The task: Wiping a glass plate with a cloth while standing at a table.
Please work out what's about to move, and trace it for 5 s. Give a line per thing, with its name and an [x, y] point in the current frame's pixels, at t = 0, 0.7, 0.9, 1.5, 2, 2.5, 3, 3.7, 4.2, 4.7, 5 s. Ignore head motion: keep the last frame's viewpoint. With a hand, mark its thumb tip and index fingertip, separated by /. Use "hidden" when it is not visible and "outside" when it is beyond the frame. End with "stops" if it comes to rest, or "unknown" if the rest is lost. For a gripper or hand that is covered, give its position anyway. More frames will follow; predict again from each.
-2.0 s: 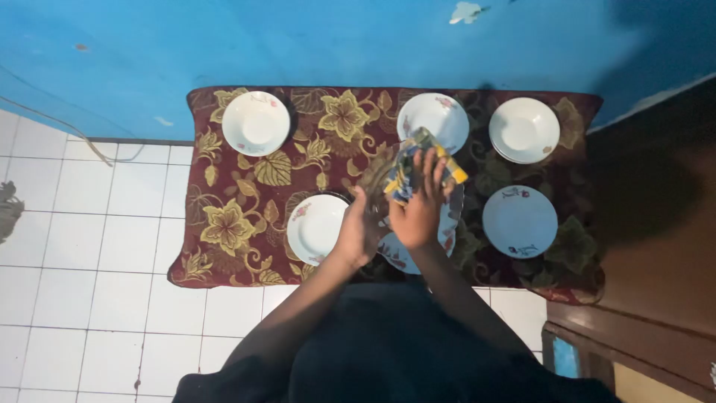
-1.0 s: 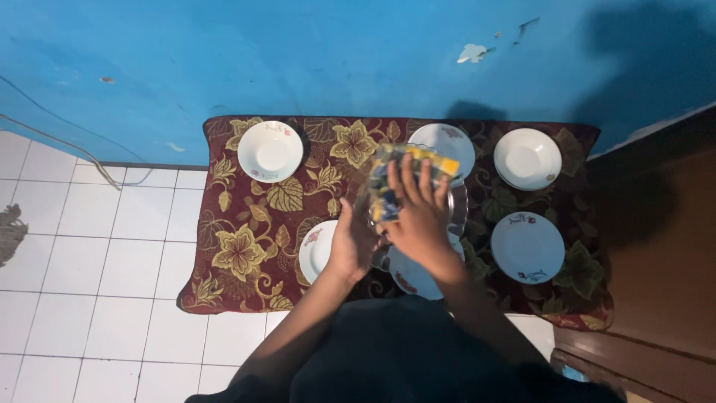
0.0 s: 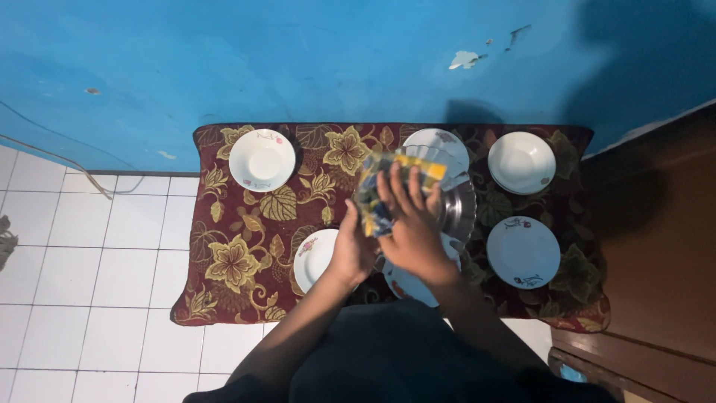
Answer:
clear glass plate: [416, 209] [405, 202] [422, 211] [394, 200] [417, 216] [392, 199] [414, 216] [404, 212] [414, 220] [396, 205] [395, 206]
blue and yellow checked cloth: [396, 190] [438, 198] [429, 178] [411, 230] [401, 188] [402, 234] [405, 194] [439, 203] [390, 214] [429, 218] [434, 203]
left hand: [344, 193]/[375, 187] [335, 195]/[379, 185] [345, 203]/[385, 198] [323, 197]/[364, 181] [340, 203]/[373, 195] [320, 195]/[368, 184] [346, 206]/[381, 196] [333, 201]/[370, 186] [344, 201]/[381, 199] [326, 197]/[366, 181] [323, 199]/[365, 185]
right hand: [385, 226]/[378, 173] [444, 233]/[420, 183] [415, 218]/[409, 159] [426, 272]/[393, 228] [388, 220]/[384, 170] [421, 278]/[386, 238] [401, 225]/[385, 177] [452, 241]/[424, 193] [386, 248]/[371, 205] [453, 257]/[411, 220] [447, 238]/[411, 197]

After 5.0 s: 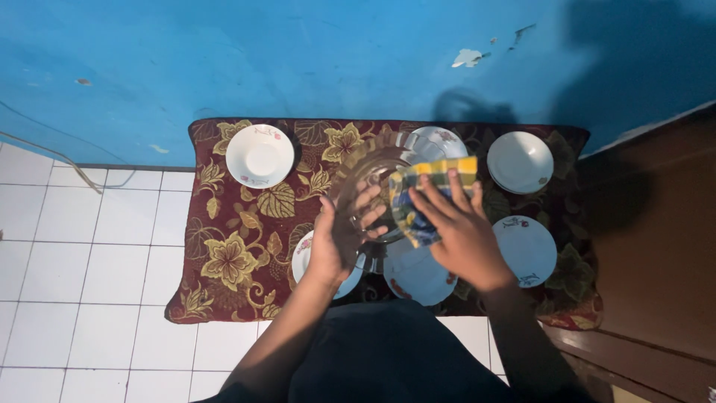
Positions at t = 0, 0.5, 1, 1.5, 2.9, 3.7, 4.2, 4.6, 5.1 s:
clear glass plate: [392, 201] [397, 206] [399, 213] [390, 201] [403, 215] [392, 202] [400, 216] [392, 201] [405, 216]
blue and yellow checked cloth: [431, 198] [374, 232] [430, 185] [381, 247] [387, 201] [380, 243] [431, 178] [399, 242] [399, 179]
left hand: [319, 194]/[361, 179] [318, 199]/[362, 191] [326, 201]/[368, 190] [324, 197]/[355, 180] [336, 193]/[370, 187] [327, 191]/[362, 191] [326, 202]/[368, 192] [321, 197]/[360, 183] [332, 203]/[368, 192]
right hand: [444, 234]/[408, 192] [390, 271]/[355, 228] [431, 213]/[409, 168] [402, 293]/[358, 244] [400, 230]/[364, 187] [387, 288]/[356, 235] [426, 211]/[409, 160] [397, 293]/[378, 234] [397, 215]/[379, 160]

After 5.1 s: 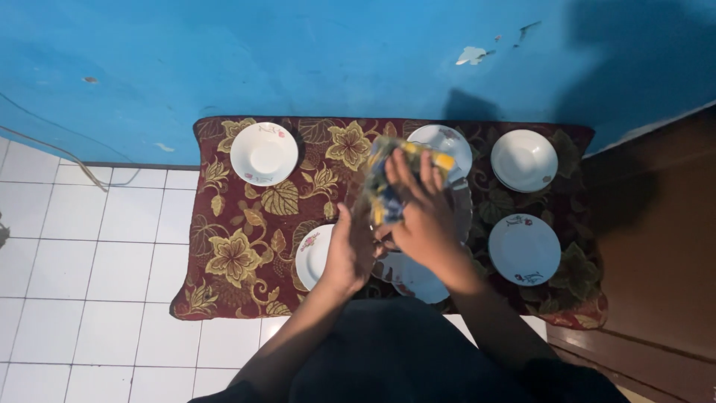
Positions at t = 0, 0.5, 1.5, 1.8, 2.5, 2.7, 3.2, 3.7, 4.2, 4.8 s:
clear glass plate: [411, 215] [402, 202] [415, 215] [399, 202] [416, 216] [407, 209] [409, 221] [409, 227] [403, 221] [427, 220]
blue and yellow checked cloth: [405, 178] [379, 212] [388, 202] [388, 244] [397, 198] [380, 228] [439, 217] [385, 217] [424, 250] [411, 192]
left hand: [338, 201]/[374, 191] [324, 190]/[371, 186] [341, 198]/[377, 189] [323, 195]/[369, 179] [336, 201]/[375, 191] [322, 199]/[365, 199] [333, 212]/[375, 195] [331, 210]/[377, 200] [324, 217]/[365, 195] [343, 200]/[388, 177]
right hand: [402, 214]/[385, 159] [381, 251]/[357, 204] [387, 236]/[370, 185] [413, 288]/[369, 246] [393, 228]/[376, 181] [389, 271]/[361, 222] [456, 253]/[420, 208] [385, 254]/[366, 208] [448, 279]/[406, 248] [410, 221]/[392, 175]

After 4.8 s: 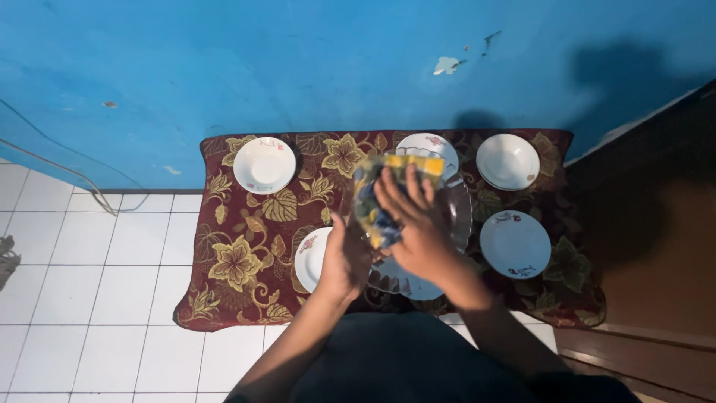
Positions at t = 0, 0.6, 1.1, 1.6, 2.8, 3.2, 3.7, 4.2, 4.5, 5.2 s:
clear glass plate: [406, 221] [384, 210] [385, 208] [392, 218] [394, 215] [400, 212] [381, 200] [395, 215] [388, 212] [384, 226]
blue and yellow checked cloth: [392, 197] [414, 238] [375, 254] [410, 183] [425, 183] [375, 199] [396, 241] [391, 190] [363, 212] [435, 180]
left hand: [327, 202]/[371, 185] [310, 208]/[352, 192] [314, 211]/[353, 188] [316, 210]/[357, 197] [325, 208]/[362, 197] [335, 200]/[370, 194] [312, 208]/[352, 190] [325, 197]/[367, 192] [317, 201]/[354, 198] [318, 211]/[356, 203]
right hand: [394, 225]/[372, 181] [438, 269]/[399, 239] [395, 284]/[355, 254] [416, 214]/[387, 168] [418, 215]/[410, 166] [377, 238]/[358, 182] [393, 270]/[379, 241] [390, 221]/[372, 170] [375, 240]/[342, 200] [407, 185]/[414, 188]

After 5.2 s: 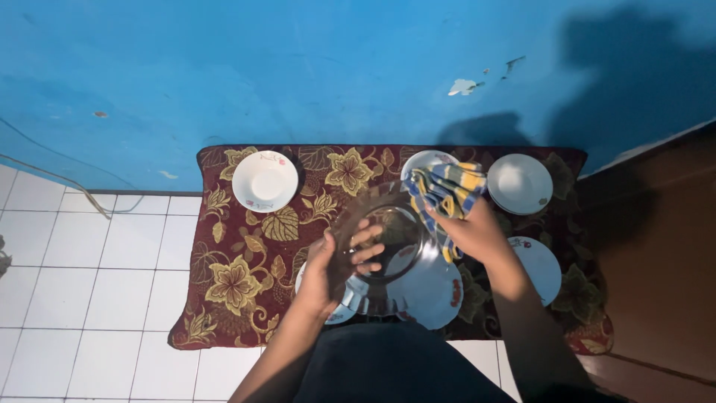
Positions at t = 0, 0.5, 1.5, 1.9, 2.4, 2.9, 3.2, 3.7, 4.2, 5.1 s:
clear glass plate: [392, 245] [372, 229] [391, 232] [387, 208] [392, 214] [396, 221] [397, 216] [401, 218] [386, 201] [389, 194]
blue and yellow checked cloth: [446, 198] [446, 237] [473, 237] [456, 248] [464, 242] [464, 250] [455, 251] [472, 233] [437, 238] [444, 226]
left hand: [322, 230]/[362, 218] [300, 234]/[345, 209] [329, 217]/[353, 211] [337, 224]/[360, 205] [341, 233]/[358, 209] [343, 241]/[341, 204] [355, 252]/[345, 213] [341, 226]/[358, 196] [335, 232]/[345, 198] [345, 218]/[338, 192]
right hand: [416, 203]/[424, 205] [439, 241]/[433, 232] [428, 233]/[448, 214] [444, 255]/[442, 242] [444, 260]/[447, 249] [444, 254]/[430, 238] [436, 253]/[436, 235] [450, 241]/[452, 224] [423, 244]/[416, 239] [425, 206]/[424, 207]

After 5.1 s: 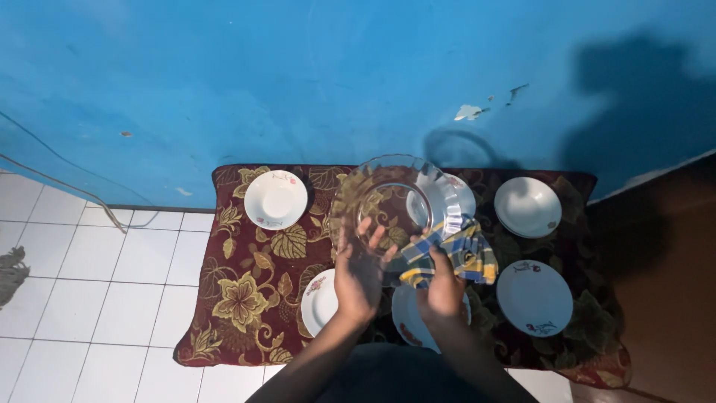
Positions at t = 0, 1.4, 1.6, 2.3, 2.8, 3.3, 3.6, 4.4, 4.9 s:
blue and yellow checked cloth: [450, 253] [461, 238] [460, 243] [459, 241] [448, 256] [462, 245] [448, 259] [449, 254] [462, 243]
left hand: [352, 242]/[347, 216] [330, 223]/[351, 206] [337, 227]/[351, 203] [328, 220]/[350, 201] [348, 238]/[341, 214] [338, 223]/[347, 199] [345, 237]/[343, 205] [351, 237]/[344, 208] [325, 226]/[339, 202]
right hand: [431, 233]/[431, 233] [442, 226]/[449, 223] [442, 228]/[447, 226] [441, 229]/[447, 234] [425, 222]/[424, 239] [445, 227]/[450, 227] [430, 242]/[430, 239] [434, 226]/[435, 228] [442, 230]/[448, 233]

